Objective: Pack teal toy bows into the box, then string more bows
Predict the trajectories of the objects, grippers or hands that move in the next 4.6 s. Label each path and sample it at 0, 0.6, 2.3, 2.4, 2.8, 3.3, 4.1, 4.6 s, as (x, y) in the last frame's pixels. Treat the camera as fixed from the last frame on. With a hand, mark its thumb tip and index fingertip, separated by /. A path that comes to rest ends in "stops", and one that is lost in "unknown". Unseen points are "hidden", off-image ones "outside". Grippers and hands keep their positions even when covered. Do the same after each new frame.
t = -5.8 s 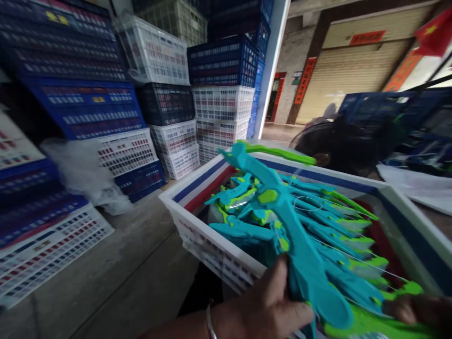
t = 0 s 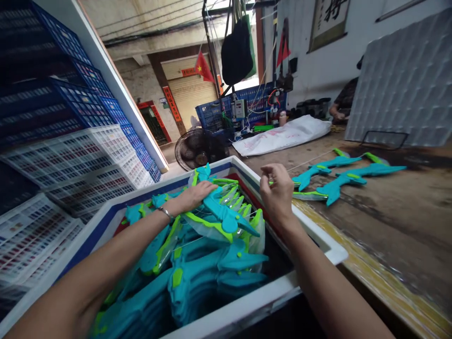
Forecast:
teal and green toy bow: (210, 198) (223, 203) (220, 201) (221, 201) (221, 202) (222, 202) (222, 198) (224, 199)
teal and green toy bow: (157, 231) (157, 231) hidden (191, 213) stops
teal and green toy bow: (133, 221) (133, 221) (133, 221) (133, 221) (119, 241) (109, 247) (147, 232) (168, 224)
left hand: (204, 196)/(219, 188) (210, 204)/(226, 187) unknown
right hand: (266, 173)/(260, 171) (232, 215)/(242, 213) (232, 218)/(240, 211) (232, 217)/(239, 211) (234, 217)/(242, 212) (233, 212)/(239, 206) (234, 210)/(246, 206) (242, 198)/(248, 200)

